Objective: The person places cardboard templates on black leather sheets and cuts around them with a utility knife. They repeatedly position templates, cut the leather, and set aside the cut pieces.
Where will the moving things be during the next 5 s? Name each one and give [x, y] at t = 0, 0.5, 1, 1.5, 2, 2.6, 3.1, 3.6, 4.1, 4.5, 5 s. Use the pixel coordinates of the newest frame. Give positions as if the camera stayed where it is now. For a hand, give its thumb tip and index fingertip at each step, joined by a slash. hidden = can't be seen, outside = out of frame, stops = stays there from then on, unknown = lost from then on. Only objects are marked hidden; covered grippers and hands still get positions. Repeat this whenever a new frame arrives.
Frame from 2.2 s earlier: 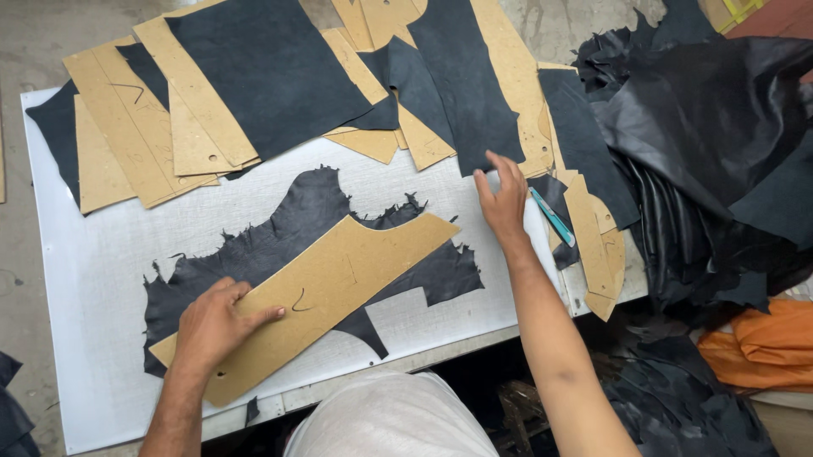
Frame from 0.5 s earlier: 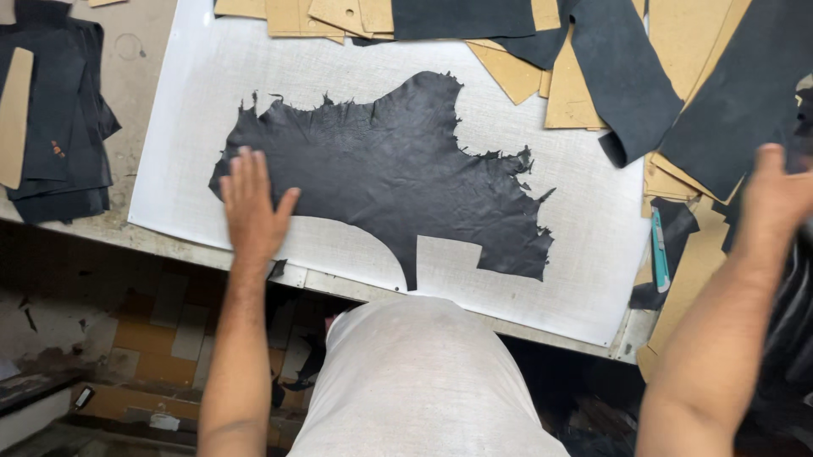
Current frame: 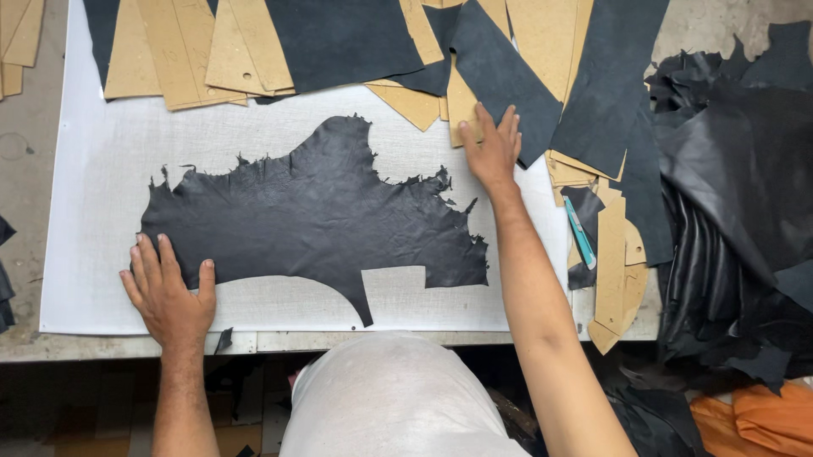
curved cardboard template with hole: [467, 108] [467, 108] [487, 76] [535, 81] [341, 242] [278, 234] [278, 230] [275, 232] [277, 233] [272, 232] [280, 241]
teal utility knife: [579, 232] [579, 232] [579, 232] [579, 232] [579, 232] [579, 232] [579, 232] [579, 232] [568, 213] [578, 207] [194, 231]
dark grey leather panel: [506, 79] [416, 52] [389, 105] stops
left hand: [211, 262]/[160, 235] [210, 265]/[166, 240] [209, 262]/[166, 238] [185, 262]/[145, 238] [155, 273]/[115, 245] [181, 253]/[164, 222] [199, 259]/[170, 229] [207, 264]/[171, 214] [206, 261]/[168, 207] [202, 255]/[166, 211] [252, 267]/[223, 248]
right hand: [461, 124]/[488, 98] [389, 133]/[401, 81] [502, 125]/[494, 129] [551, 154]/[562, 135] [421, 249]/[437, 217] [385, 235]/[397, 204] [390, 249]/[398, 231] [388, 252]/[394, 234] [551, 219]/[560, 204] [557, 200]/[563, 187] [185, 239]/[167, 233]

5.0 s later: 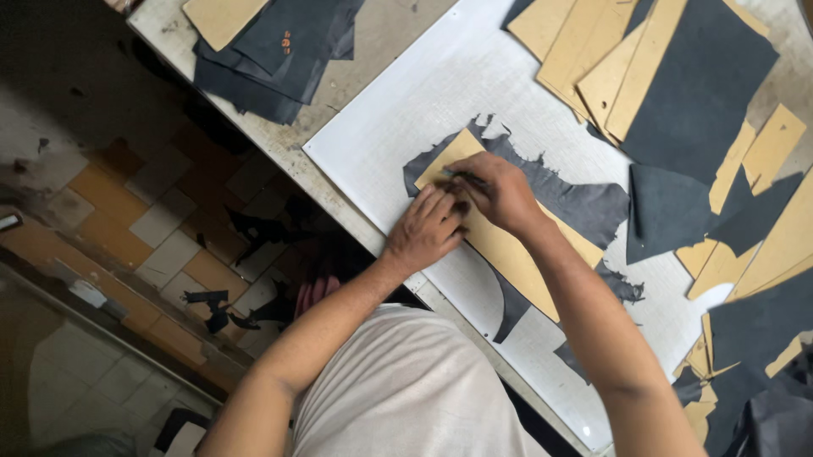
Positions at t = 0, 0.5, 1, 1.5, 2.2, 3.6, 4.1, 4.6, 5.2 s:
curved cardboard template with hole: [508, 241] [511, 226] [508, 226] [504, 226] [509, 237] [509, 244] [506, 228] [493, 219] [499, 225]
teal utility knife: [460, 176] [507, 94] [482, 130] [486, 138] [492, 149] hidden [617, 278] [613, 329] [609, 382]
jagged black leather offcut: hidden hidden hidden hidden hidden hidden hidden [616, 341] [593, 321]
left hand: [465, 236]/[463, 206] [472, 240]/[465, 207] [478, 241]/[470, 192] [477, 245]/[467, 177] [476, 238]/[463, 154] [476, 239]/[461, 156] [501, 266]/[519, 209] [537, 304]/[579, 256] [533, 300]/[566, 260]
right hand: [463, 185]/[457, 170] [478, 144]/[450, 137] [478, 141]/[476, 128] [586, 255]/[582, 237] [486, 158]/[486, 134] [489, 169]/[484, 150] [603, 280]/[622, 263] [584, 292]/[595, 276] [595, 364]/[615, 369]

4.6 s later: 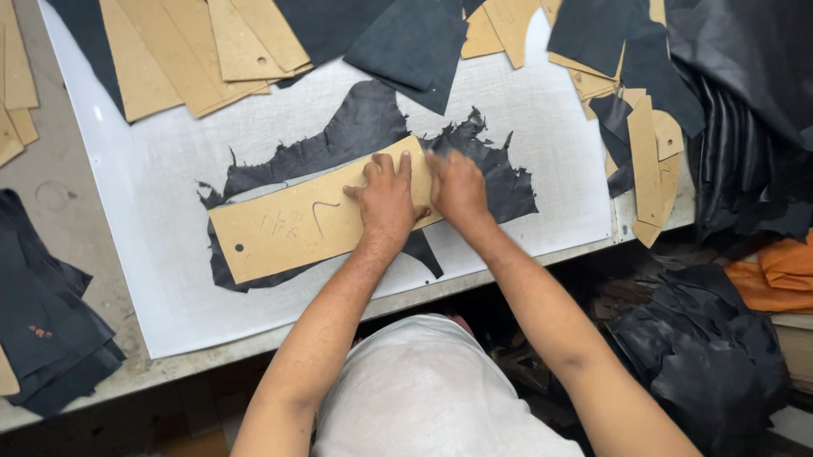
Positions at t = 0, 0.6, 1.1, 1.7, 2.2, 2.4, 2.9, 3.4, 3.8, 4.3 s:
curved cardboard template with hole: [320, 213] [328, 213] [328, 214] [337, 207] [326, 210] [337, 207] [335, 211] [334, 209] [330, 214] [340, 209]
teal utility knife: [481, 167] [535, 195] [382, 239] [400, 229] [415, 220] [474, 220] [476, 221] [473, 218] [312, 262] hidden
jagged black leather offcut: [495, 171] [478, 170] [514, 174] stops
left hand: [427, 215]/[404, 153] [421, 217]/[399, 167] [242, 264]/[242, 228] [258, 251]/[288, 193] [253, 274]/[253, 218] [250, 289]/[239, 225] [248, 289]/[239, 224] [250, 286]/[242, 222] [240, 260]/[245, 206] [252, 250]/[270, 196]
right hand: [436, 171]/[426, 152] [516, 194]/[533, 178] [386, 248]/[378, 232] [271, 281]/[250, 275] [400, 229]/[400, 206] [454, 216]/[458, 197] [452, 214]/[455, 200] [453, 213]/[457, 200] [318, 264]/[309, 254] [295, 275]/[275, 269]

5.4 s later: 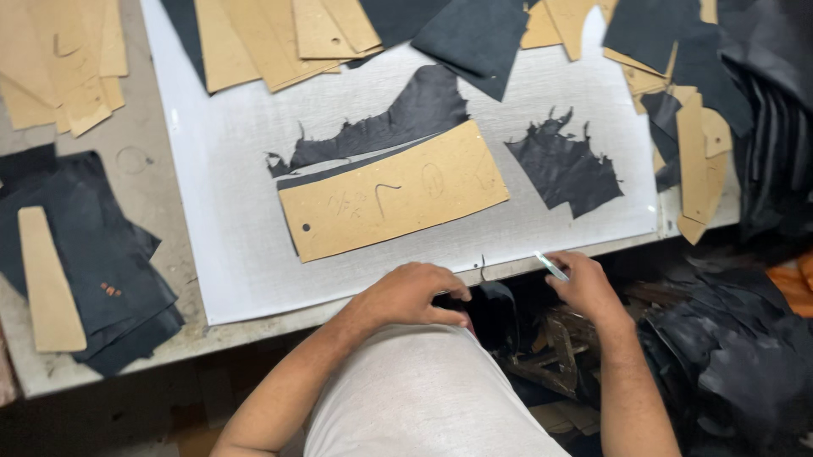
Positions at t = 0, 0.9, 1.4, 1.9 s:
curved cardboard template with hole: [391, 193] [391, 193] [391, 193] [387, 236]
teal utility knife: [551, 267] [580, 286] [595, 297] [526, 236]
left hand: [462, 320]/[462, 295] [539, 280]/[557, 213] [532, 330]/[552, 299] [363, 266]/[332, 226]
right hand: [545, 281]/[545, 259] [546, 244]/[550, 245] [603, 286]/[596, 275] [522, 228]/[519, 213]

